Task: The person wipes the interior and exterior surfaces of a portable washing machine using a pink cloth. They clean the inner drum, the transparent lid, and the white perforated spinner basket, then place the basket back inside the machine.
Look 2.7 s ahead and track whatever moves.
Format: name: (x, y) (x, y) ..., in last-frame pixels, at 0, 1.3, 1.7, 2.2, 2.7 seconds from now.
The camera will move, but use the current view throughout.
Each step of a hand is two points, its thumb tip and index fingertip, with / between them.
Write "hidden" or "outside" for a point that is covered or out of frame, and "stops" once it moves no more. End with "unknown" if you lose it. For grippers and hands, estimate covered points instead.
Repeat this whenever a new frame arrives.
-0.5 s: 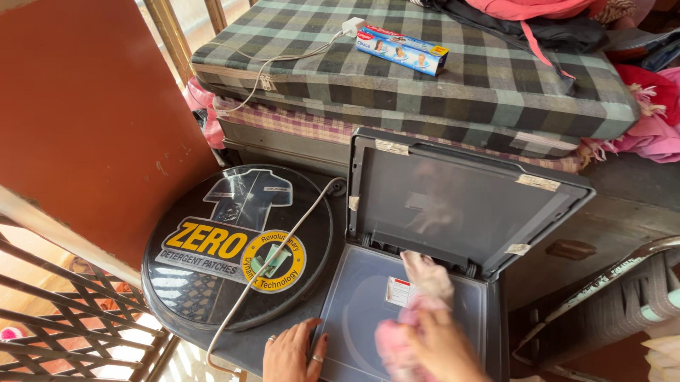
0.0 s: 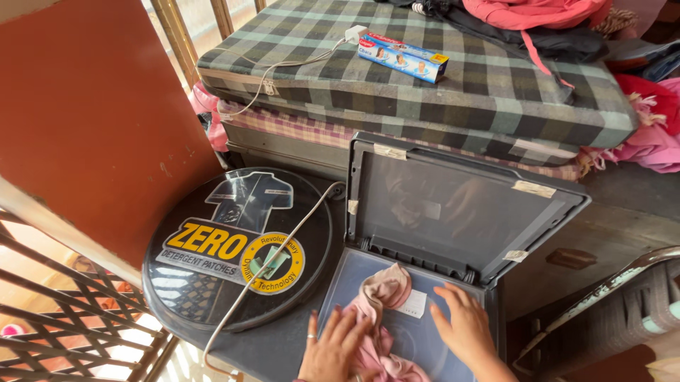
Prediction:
pink cloth: (376, 324) (338, 315) (353, 294) (346, 315) (361, 332)
left hand: (375, 370)/(366, 316) (337, 339)/(332, 299) (352, 297)/(348, 262) (343, 337)/(341, 303) (362, 365)/(356, 330)
right hand: (431, 307)/(436, 286) (428, 318)/(436, 288) (427, 317)/(437, 288) (429, 316)/(438, 286) (427, 325)/(431, 301)

